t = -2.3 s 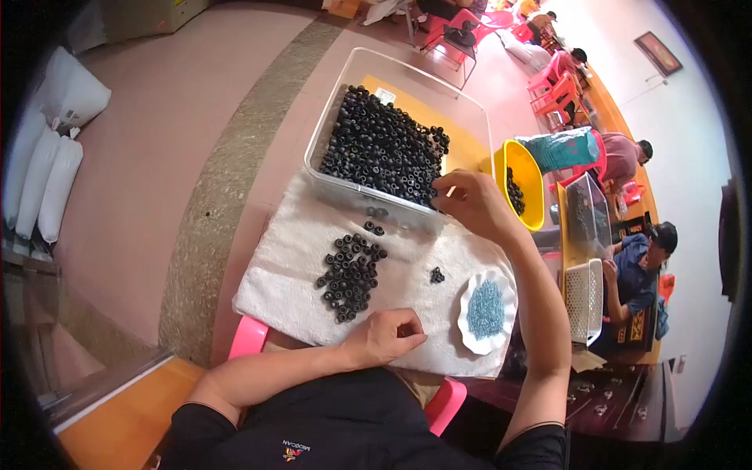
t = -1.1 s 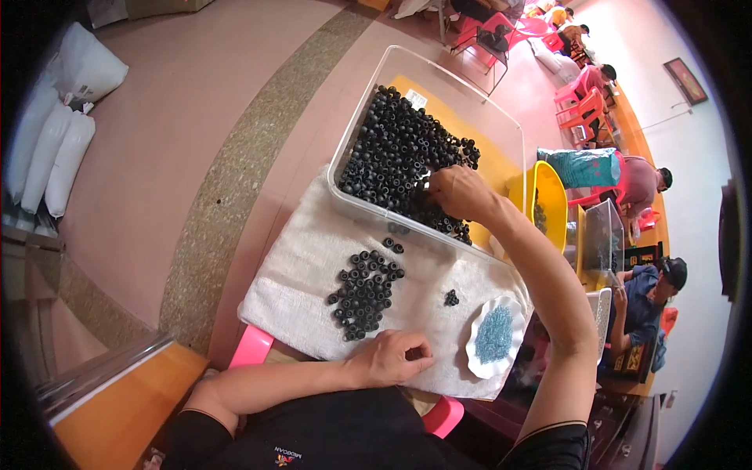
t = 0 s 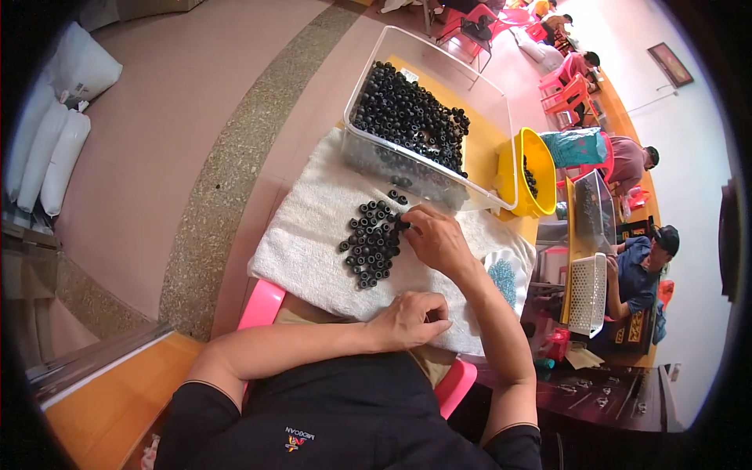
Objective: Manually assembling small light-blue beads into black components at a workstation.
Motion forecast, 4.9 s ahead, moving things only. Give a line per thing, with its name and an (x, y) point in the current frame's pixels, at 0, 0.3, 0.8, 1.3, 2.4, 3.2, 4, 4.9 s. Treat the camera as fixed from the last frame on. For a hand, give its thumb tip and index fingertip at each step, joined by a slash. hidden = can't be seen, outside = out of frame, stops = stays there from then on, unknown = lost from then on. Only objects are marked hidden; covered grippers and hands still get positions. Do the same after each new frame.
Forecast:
black ring-shaped component: (403, 226) (419, 234) hidden hidden (441, 306) (441, 316) hidden (443, 318)
left hand: (447, 322)/(441, 316) (449, 312)/(442, 308) (444, 281)/(443, 287) (445, 301)/(443, 296) (436, 310)/(434, 304) (437, 311)/(435, 307) unknown
right hand: (412, 232)/(407, 218) (419, 243)/(420, 230) (442, 290)/(444, 285) (441, 308)/(449, 296) (434, 319)/(447, 306) (476, 328)/(488, 320) (475, 324)/(491, 313) (484, 327)/(486, 323)

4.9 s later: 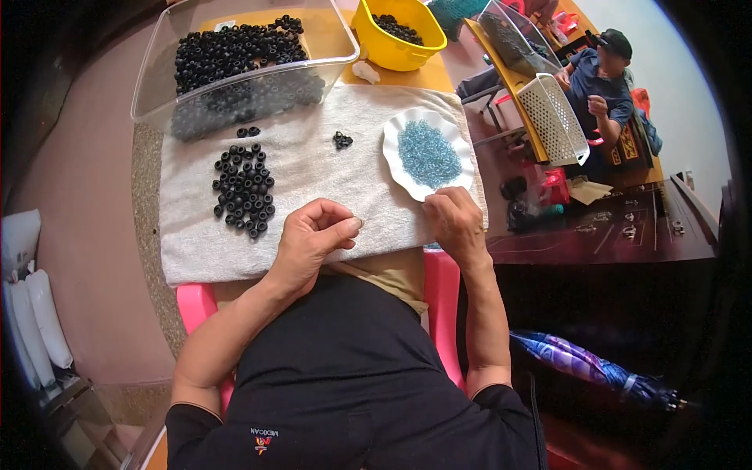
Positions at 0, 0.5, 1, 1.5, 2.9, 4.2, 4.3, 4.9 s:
left hand: (355, 222)/(351, 219) (354, 222)/(357, 220) (351, 214)/(352, 216) (344, 206)/(345, 208) (347, 211)/(347, 211) stops
right hand: (434, 206)/(432, 201) (424, 201)/(424, 192) (397, 196)/(394, 189) (393, 212)/(391, 203) (407, 187)/(405, 179) (422, 198)/(423, 193) (422, 199)/(422, 194) (387, 209)/(387, 197)

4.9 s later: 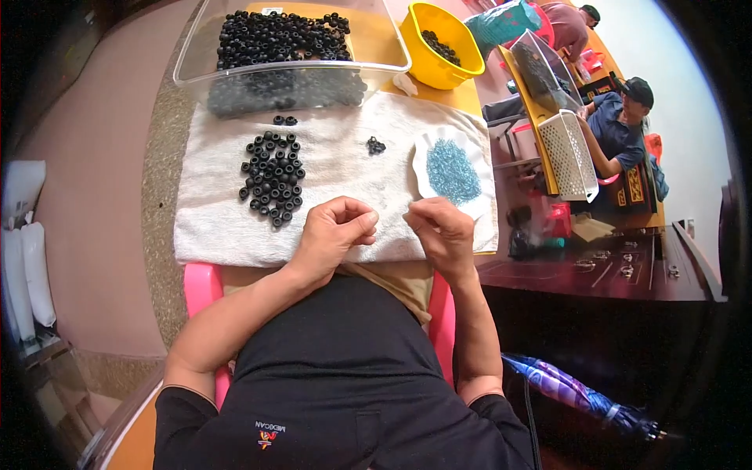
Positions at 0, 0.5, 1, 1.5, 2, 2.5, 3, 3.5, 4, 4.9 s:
black ring-shaped component: hidden (384, 235) (387, 232) (390, 228) (393, 236) (382, 213) hidden hidden hidden hidden
small light-blue bead: (408, 211) (386, 232) hidden hidden hidden hidden hidden hidden hidden hidden
left hand: (374, 214)/(373, 217) (379, 221)/(378, 222) (384, 229)/(383, 226) (385, 231)/(389, 224) (386, 235)/(390, 227) (374, 212)/(374, 207) stops
right hand: (410, 218)/(413, 207) (389, 233)/(387, 227) (393, 232)/(393, 229) (394, 235)/(391, 230) (394, 239)/(394, 233) (397, 187)/(396, 177) (386, 155)/(381, 145) (382, 153)/(385, 145) (384, 149)/(382, 139) (393, 143)/(391, 138)

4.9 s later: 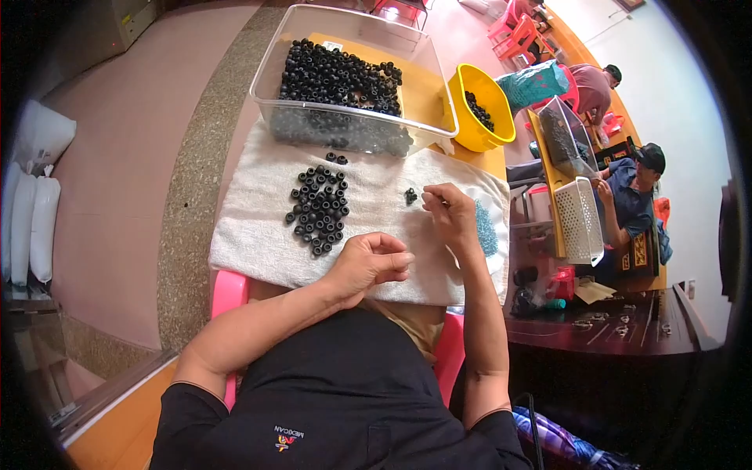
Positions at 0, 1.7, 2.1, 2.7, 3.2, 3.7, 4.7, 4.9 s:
small black cap: (424, 192) (416, 240) (418, 247) (420, 258) (413, 258) hidden hidden hidden
right hand: (427, 196)/(427, 191) (419, 246)/(421, 239) (416, 252)/(420, 247) (425, 253)/(421, 249) (419, 254)/(417, 253) (416, 256)/(419, 251) (403, 261)/(415, 250) (402, 261)/(413, 249)

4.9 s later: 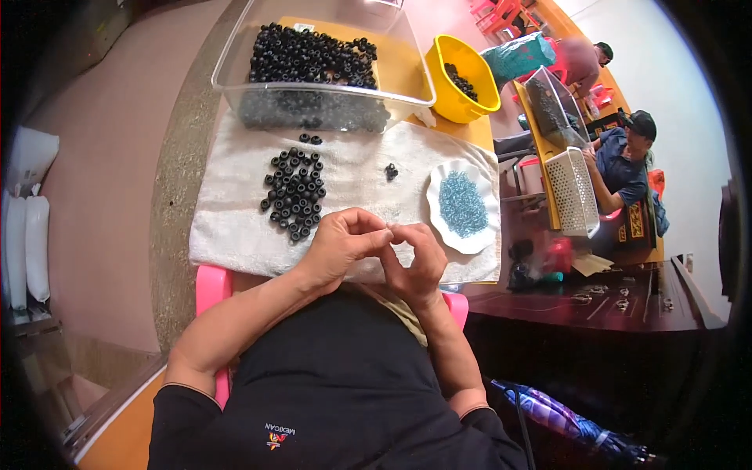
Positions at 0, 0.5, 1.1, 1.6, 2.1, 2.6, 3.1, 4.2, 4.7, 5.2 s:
small black component: hidden hidden hidden hidden hidden hidden hidden (388, 60) (393, 223) (392, 238)
right hand: (385, 241)/(395, 228) (387, 246)/(397, 226) (487, 127)/(485, 118) (474, 114)/(475, 110) (398, 77)/(401, 67) (345, 100)/(323, 101) (339, 105)/(333, 102) (380, 72)/(391, 68) (387, 233)/(391, 217) (392, 251)/(396, 231)

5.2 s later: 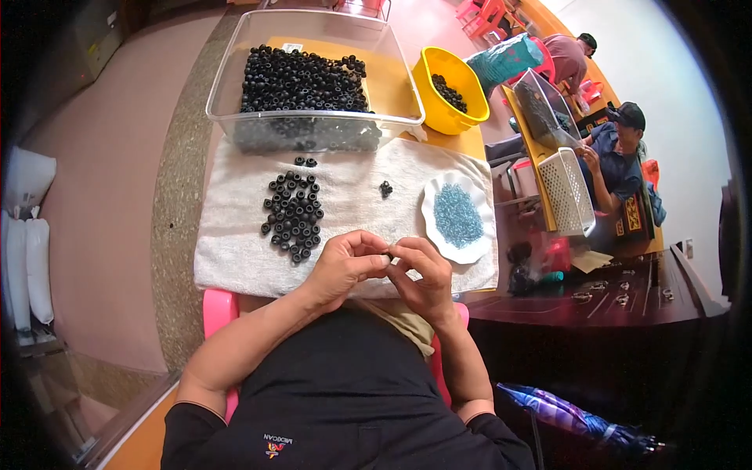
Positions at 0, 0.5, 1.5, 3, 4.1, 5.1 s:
small black component: (389, 254) (387, 261) hidden (391, 268) (381, 207) (381, 207)
left hand: (384, 259)/(385, 250) (387, 270)/(387, 258) (388, 275)/(384, 259) (387, 262)/(382, 256) (379, 245)/(377, 243) (378, 247)/(375, 245)
right hand: (390, 267)/(392, 248) (390, 275)/(391, 260) (388, 284)/(393, 271) (395, 274)/(397, 266) (404, 218)/(404, 211) (400, 235)/(396, 228)

